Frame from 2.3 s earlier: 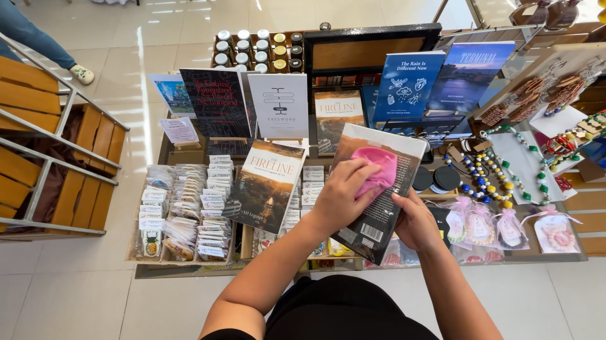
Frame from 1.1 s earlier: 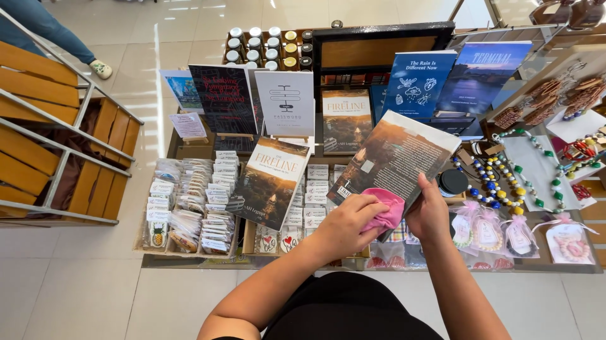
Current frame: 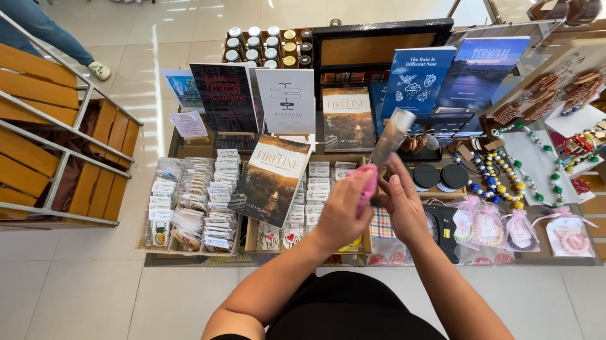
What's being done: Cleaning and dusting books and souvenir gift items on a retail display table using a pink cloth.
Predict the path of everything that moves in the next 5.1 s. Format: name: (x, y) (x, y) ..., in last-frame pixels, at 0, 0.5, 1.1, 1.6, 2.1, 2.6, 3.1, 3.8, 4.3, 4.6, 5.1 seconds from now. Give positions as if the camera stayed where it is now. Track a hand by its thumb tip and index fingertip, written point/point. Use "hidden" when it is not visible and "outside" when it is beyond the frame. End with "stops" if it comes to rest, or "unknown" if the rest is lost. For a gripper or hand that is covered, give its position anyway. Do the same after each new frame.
pink cloth: (366, 187) (323, 175) (305, 146) (342, 146) (344, 180) (293, 183) (299, 221) (234, 225) (218, 225) (219, 221) (220, 220)
Fireline paperback book: (388, 151) (368, 165) (355, 174) (347, 177) (360, 167) (378, 159) (369, 166) (311, 177) (283, 181) (279, 183) (277, 184)
left hand: (370, 205)/(371, 170) (335, 189)/(330, 155) (311, 152)/(307, 131) (337, 164)/(348, 141) (337, 194)/(352, 174) (292, 173)/(303, 162) (308, 188)/(309, 202) (252, 199)/(257, 196) (238, 201)/(239, 192) stops
right hand: (397, 177)/(390, 156) (389, 174)/(386, 163) (383, 181)/(380, 168) (371, 184)/(369, 171) (384, 177)/(383, 163) (406, 169)/(403, 158) (398, 174)/(391, 162) (331, 184)/(331, 172) (303, 187)/(306, 179) (299, 188)/(302, 180) (292, 195)/(301, 180)

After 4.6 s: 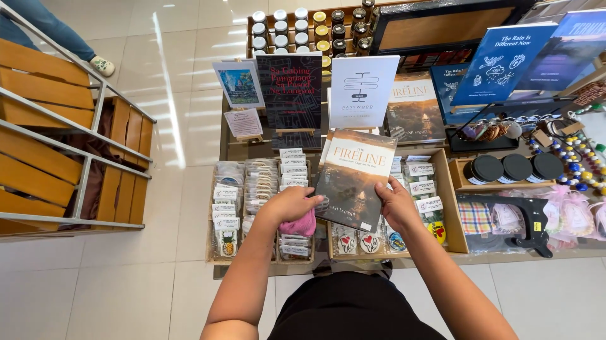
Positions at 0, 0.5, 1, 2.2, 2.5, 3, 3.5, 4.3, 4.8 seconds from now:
pink cloth: (300, 225) (300, 224) (299, 223) (379, 166) (413, 162) (416, 162) (417, 157) (402, 162) (401, 163)
Fireline paperback book: (354, 179) (351, 180) (348, 180) (343, 170) stops
Fireline paperback book: (414, 109) (414, 109) (414, 109) (414, 109) (414, 109) (414, 109) (414, 109) (424, 96) (428, 96)
left hand: (322, 199)/(311, 189) (322, 200)/(310, 190) (321, 199)/(311, 193) (367, 141)/(386, 145) (404, 143)/(415, 141) (407, 144)/(414, 140) (409, 140)/(413, 137) (394, 145)/(400, 141) (393, 146)/(400, 142)
right hand: (379, 183)/(376, 175) (372, 191)/(376, 175) (370, 191)/(373, 178) (432, 154)/(433, 146) (441, 137)/(444, 128) (427, 132)/(437, 126) (417, 130)/(433, 121) (417, 130)/(429, 128) (430, 121)/(428, 122)

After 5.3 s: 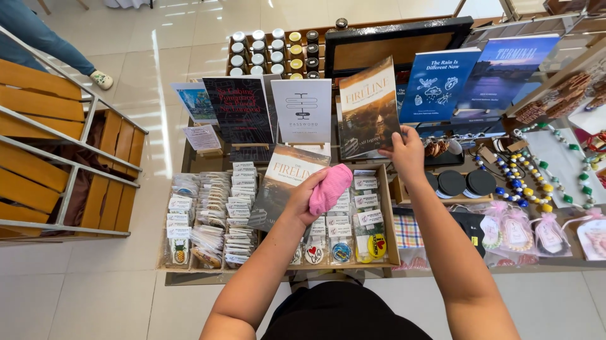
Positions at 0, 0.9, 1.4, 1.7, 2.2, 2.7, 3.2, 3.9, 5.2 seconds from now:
pink cloth: (330, 188) (314, 215) (300, 171) (356, 199) (348, 163) (318, 143) (380, 161) (380, 219) (315, 196)
Fireline paperback book: (369, 109) (367, 161) (362, 185) (352, 181) (344, 194) (342, 200) (345, 200) (356, 187) (347, 195)
left hand: (322, 171)/(333, 168) (333, 202)/(341, 185) (312, 180)/(300, 151) (347, 225)/(360, 197) (349, 186)/(352, 161) (324, 162)/(324, 139) (367, 181)/(380, 159) (369, 240)/(386, 226) (333, 198)/(330, 170)
right hand: (396, 133)/(393, 130) (409, 212)/(407, 195) (390, 213)/(392, 187) (382, 210)/(380, 189) (373, 221)/(371, 197) (371, 224)/(367, 199) (374, 220)/(369, 199) (397, 204)/(381, 194) (380, 200)/(381, 183)

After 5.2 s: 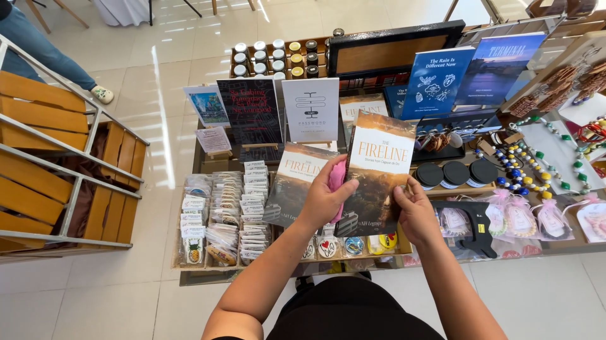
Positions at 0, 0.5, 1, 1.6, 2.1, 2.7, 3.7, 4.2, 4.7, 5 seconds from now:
pink cloth: (337, 182) (352, 162) (353, 185) (391, 197) (370, 153) (401, 133) (336, 167) (370, 165) (348, 156) (322, 173)
Fireline paperback book: (376, 174) (382, 174) (386, 159) (408, 165) (395, 178) (389, 183) (387, 159) (390, 150) (372, 150) (353, 161)
left hand: (356, 183)/(351, 157) (364, 177)/(355, 141) (364, 200)/(361, 162) (390, 216)/(407, 191) (390, 180)/(375, 147) (403, 157)/(404, 134) (339, 173)/(345, 158) (393, 205)/(390, 168) (358, 178)/(354, 149) (334, 175)/(333, 153)
right hand: (396, 188)/(396, 172) (409, 187)/(405, 171) (391, 182)/(399, 165) (411, 179)/(404, 170) (414, 191)/(414, 174) (411, 195)/(416, 169) (409, 172)/(413, 150) (400, 178)/(415, 157) (364, 187)/(368, 162) (376, 178)/(383, 160)

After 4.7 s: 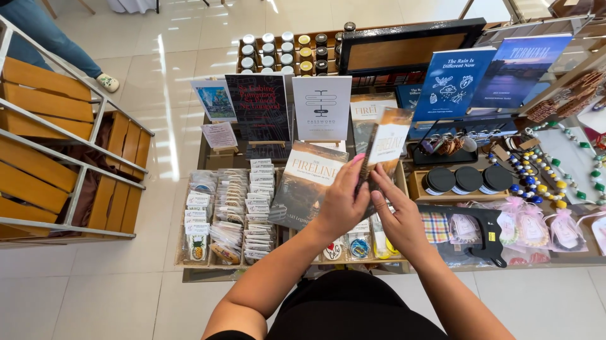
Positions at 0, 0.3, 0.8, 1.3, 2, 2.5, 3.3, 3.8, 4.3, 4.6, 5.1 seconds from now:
pink cloth: (357, 162) (330, 179) (301, 180) (275, 227) (253, 233) (252, 234) (255, 238) (256, 219) (327, 192) (365, 168) (370, 144)
Fireline paperback book: (383, 159) (363, 167) (353, 174) (339, 181) (311, 192) (310, 194) (307, 192) (304, 180) stops
left hand: (367, 185)/(363, 156) (342, 182)/(341, 158) (297, 165)/(303, 159) (293, 202)/(291, 206) (272, 212)/(271, 199) (271, 213)/(272, 201) (274, 223)/(273, 200) (269, 202)/(270, 178) (328, 182)/(332, 167) (367, 159)/(362, 147) (370, 132)/(356, 128)
right hand: (374, 194)/(378, 168) (385, 184)/(392, 165) (381, 185)/(380, 167) (368, 189)/(370, 175) (337, 196)/(340, 186) (336, 198)/(341, 186) (331, 201)/(337, 183) (342, 200)/(345, 190) (392, 157)/(392, 151) (395, 145)/(399, 139) (388, 147)/(396, 139)

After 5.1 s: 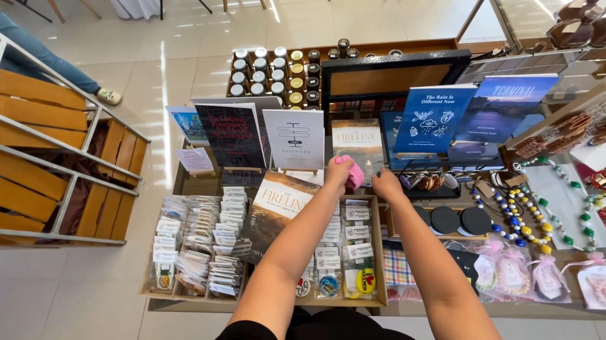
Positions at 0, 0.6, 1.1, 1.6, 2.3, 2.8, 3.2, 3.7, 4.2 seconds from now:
pink cloth: (352, 173) (349, 173) (352, 173) (352, 172) (349, 180) (345, 190) (340, 193) (327, 205) (307, 227)
Fireline paperback book: (359, 149) (359, 149) (360, 148) (362, 153) (361, 165) (359, 172) (357, 172) (362, 167) (350, 192)
left hand: (352, 161)/(340, 154) (349, 162)/(341, 157) (352, 163)/(342, 156) (352, 161)/(345, 154) (350, 171)/(342, 161) (344, 180)/(337, 169) (338, 183)/(335, 173) (324, 190)/(328, 180) (310, 215)/(313, 193)
right hand: (373, 175)/(383, 166) (371, 171)/(379, 162) (370, 171)/(371, 166) (366, 176)/(367, 170) (382, 184)/(382, 179) (380, 185)/(383, 187) (382, 182)/(385, 181) (400, 201)/(406, 201) (384, 222)/(383, 206)

